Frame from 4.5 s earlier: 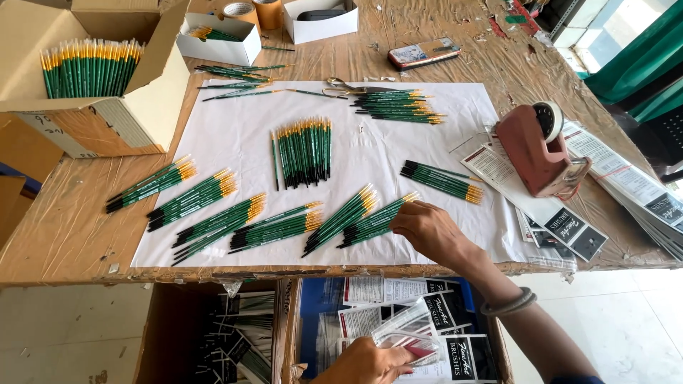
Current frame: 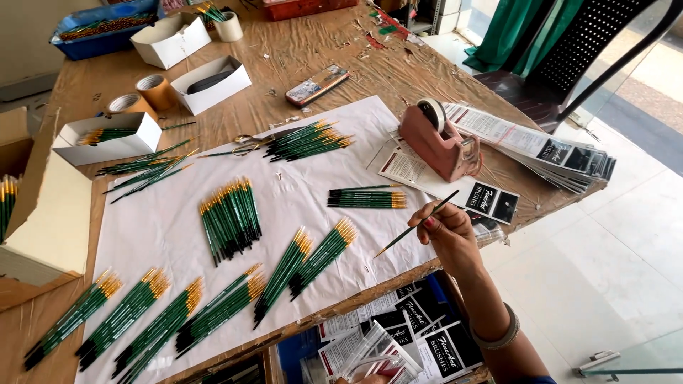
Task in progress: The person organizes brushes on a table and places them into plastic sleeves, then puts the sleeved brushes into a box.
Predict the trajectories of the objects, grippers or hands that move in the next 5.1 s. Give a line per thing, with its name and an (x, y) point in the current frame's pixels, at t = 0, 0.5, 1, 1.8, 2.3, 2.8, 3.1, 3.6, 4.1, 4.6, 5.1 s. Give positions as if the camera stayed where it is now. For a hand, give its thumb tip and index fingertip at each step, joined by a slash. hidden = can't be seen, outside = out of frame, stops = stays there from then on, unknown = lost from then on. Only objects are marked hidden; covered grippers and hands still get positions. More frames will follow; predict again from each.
bundle of green paintbrushes: (321, 259) (321, 259) (314, 266) (378, 222) (430, 237) (353, 288) hidden hidden hidden hidden hidden
single green paintbrush: (417, 224) (344, 267) hidden hidden hidden hidden hidden hidden hidden hidden hidden
stack of printed plastic sleeves: hidden hidden (367, 370) (361, 353) (346, 287) (334, 307) (333, 302) (341, 308) (292, 314) (356, 347) (359, 342)
printed plastic brush sleeve: hidden hidden hidden hidden hidden (312, 372) (310, 383) (347, 344) outside outside outside
right hand: (430, 218)/(423, 216) (348, 268)/(341, 265) (329, 279)/(314, 248) (352, 246)/(360, 240) (423, 224)/(414, 261) (350, 241)/(346, 255) (378, 287)/(371, 271) (369, 319)/(362, 304) (378, 327)/(363, 311) (375, 324)/(386, 326) (352, 212)/(354, 204)

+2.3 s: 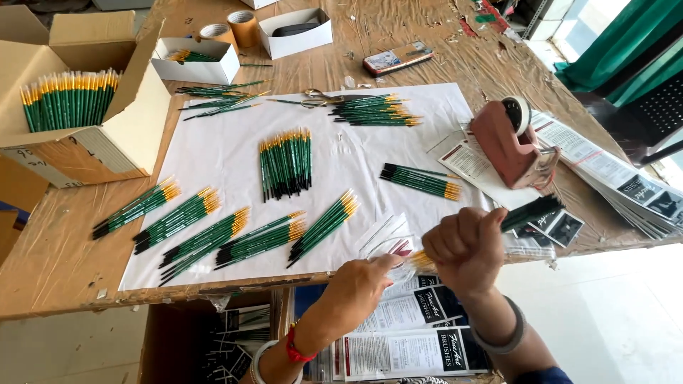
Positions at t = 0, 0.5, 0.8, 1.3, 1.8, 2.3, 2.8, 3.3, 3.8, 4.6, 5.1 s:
bundle of green paintbrushes: (493, 226) (403, 251) hidden hidden hidden hidden hidden hidden hidden hidden hidden
bundle of green paintbrushes: (420, 181) (420, 181) (420, 181) (420, 181) (420, 181) (420, 181) (410, 184) (458, 208) (397, 255) hidden hidden
stack of printed plastic sleeves: (388, 254) (376, 266) (379, 259) (380, 271) (338, 259) (382, 311) (384, 309) (377, 281) (381, 263) (371, 260) (374, 306)
printed plastic brush sleeve: hidden (368, 300) (371, 304) (397, 292) (371, 337) (374, 338) (377, 339) (380, 340) (380, 340) (380, 340) hidden
printed plastic brush sleeve: hidden hidden hidden hidden hidden hidden hidden hidden (388, 280) (393, 275) (374, 359)
left hand: (392, 286)/(393, 261) (390, 278)/(385, 264) (385, 275)/(378, 268) (385, 277)/(377, 238) (347, 277)/(343, 235) (398, 343)/(391, 325) (392, 340)/(392, 332) (388, 310)/(386, 284) (384, 281)/(382, 267) (337, 285)/(347, 259) (383, 314)/(377, 280)
right hand: (493, 209)/(469, 244) (416, 205)/(406, 218) (429, 257)/(425, 241) (400, 292)/(396, 277) (407, 301)/(395, 283) (409, 294)/(416, 302) (406, 189)/(410, 182) (453, 203)/(452, 225) (396, 221)/(394, 224) (419, 299)/(411, 282) (394, 268)/(394, 286)

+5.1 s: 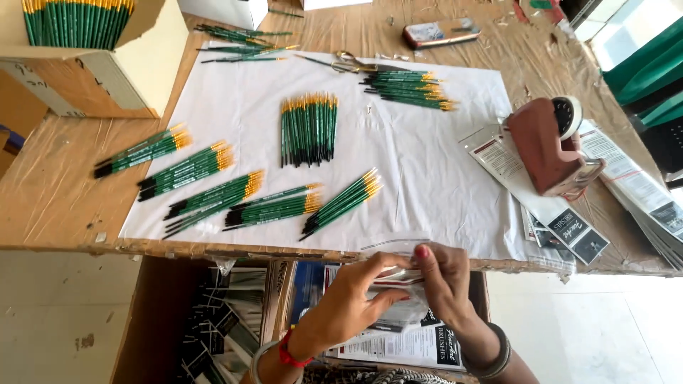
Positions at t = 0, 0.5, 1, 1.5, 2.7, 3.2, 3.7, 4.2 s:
bundle of green paintbrushes: (341, 203) (341, 203) (357, 214) (510, 201) hidden hidden hidden hidden
bundle of green paintbrushes: (273, 207) (273, 207) (273, 207) (273, 207) (273, 207) (273, 207) (273, 207) (279, 190)
stack of printed plastic sleeves: (397, 286) (384, 286) (378, 278) (380, 236) (392, 229) (348, 242) (355, 263) (362, 285)
printed plastic brush sleeve: hidden hidden hidden (387, 251) (396, 258) (389, 312) (367, 317) hidden
left hand: (409, 298)/(412, 263) (385, 323)/(391, 310) (379, 313)/(385, 298) (390, 277)/(398, 243) (398, 253)/(386, 245) (337, 216)/(336, 202) (363, 295)/(361, 273) (353, 306)/(355, 292)
right hand: (425, 249)/(417, 266) (355, 202)/(350, 166) (367, 220)/(363, 208) (492, 201)/(473, 225) (423, 253)/(430, 230) (423, 278)/(418, 255) (366, 242)/(372, 256) (272, 205)/(274, 186)

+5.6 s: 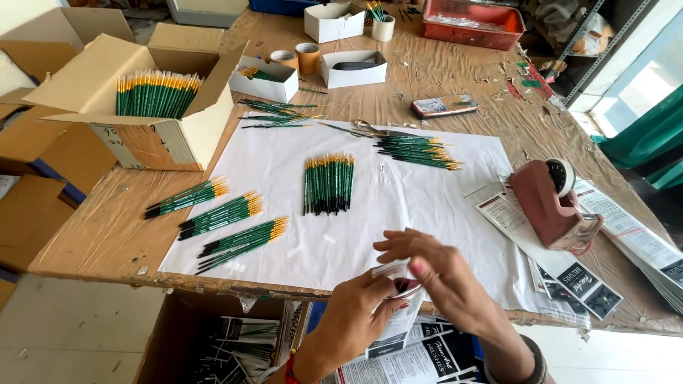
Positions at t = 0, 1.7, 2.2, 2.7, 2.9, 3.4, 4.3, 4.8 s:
stack of printed plastic sleeves: (396, 304) (393, 340) stops
handful of green paintbrushes: hidden hidden hidden hidden hidden (362, 186) (404, 211) (400, 215)
left hand: (405, 303)/(397, 292) (363, 286)/(364, 280) (362, 289)/(362, 283) (359, 276)/(361, 269) (359, 272)/(360, 267) (354, 271)/(355, 267) (409, 209)/(411, 213) (412, 228)/(410, 224)

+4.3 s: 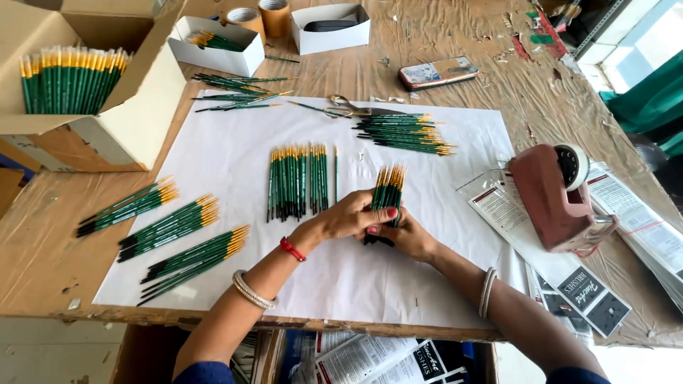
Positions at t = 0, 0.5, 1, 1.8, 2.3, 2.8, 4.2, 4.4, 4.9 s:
left hand: (389, 204)/(393, 205) (394, 223)/(392, 219) (397, 225)/(396, 214) (394, 222)/(395, 219) (398, 224)/(397, 216) (399, 225)/(397, 216) (394, 214)/(393, 204) (374, 187)/(372, 183) (365, 176)/(369, 177)

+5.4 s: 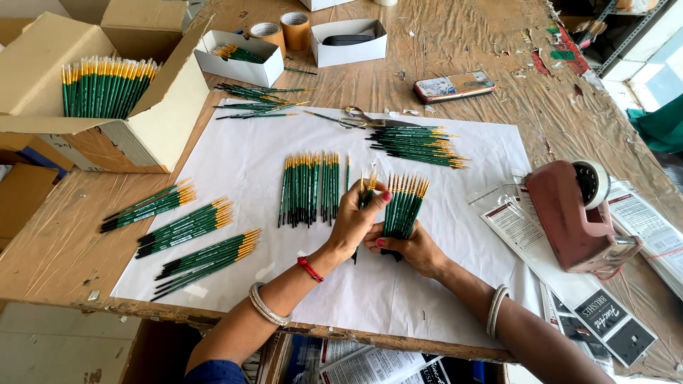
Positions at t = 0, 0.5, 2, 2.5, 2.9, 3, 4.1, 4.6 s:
handful of green paintbrushes: (402, 213) (403, 213) (378, 263) (408, 210) (399, 207) (398, 206) (373, 163) (351, 172)
small bunch of green paintbrushes: (364, 211) (363, 208) (359, 164) (363, 153) (363, 203) (362, 203) (264, 253) (270, 253)
left hand: (380, 193)/(378, 199) (380, 193)/(385, 195) (369, 169)/(367, 165) (392, 136)/(392, 154) (394, 200)/(395, 194) (395, 201)/(394, 195) (290, 266)/(265, 238) (292, 264)/(267, 239)
right hand: (379, 243)/(369, 232) (378, 243)/(368, 230) (382, 269)/(371, 265) (391, 217)/(380, 223) (379, 236)/(371, 230) (378, 235)/(371, 231) (365, 177)/(376, 181) (339, 164)/(352, 160)

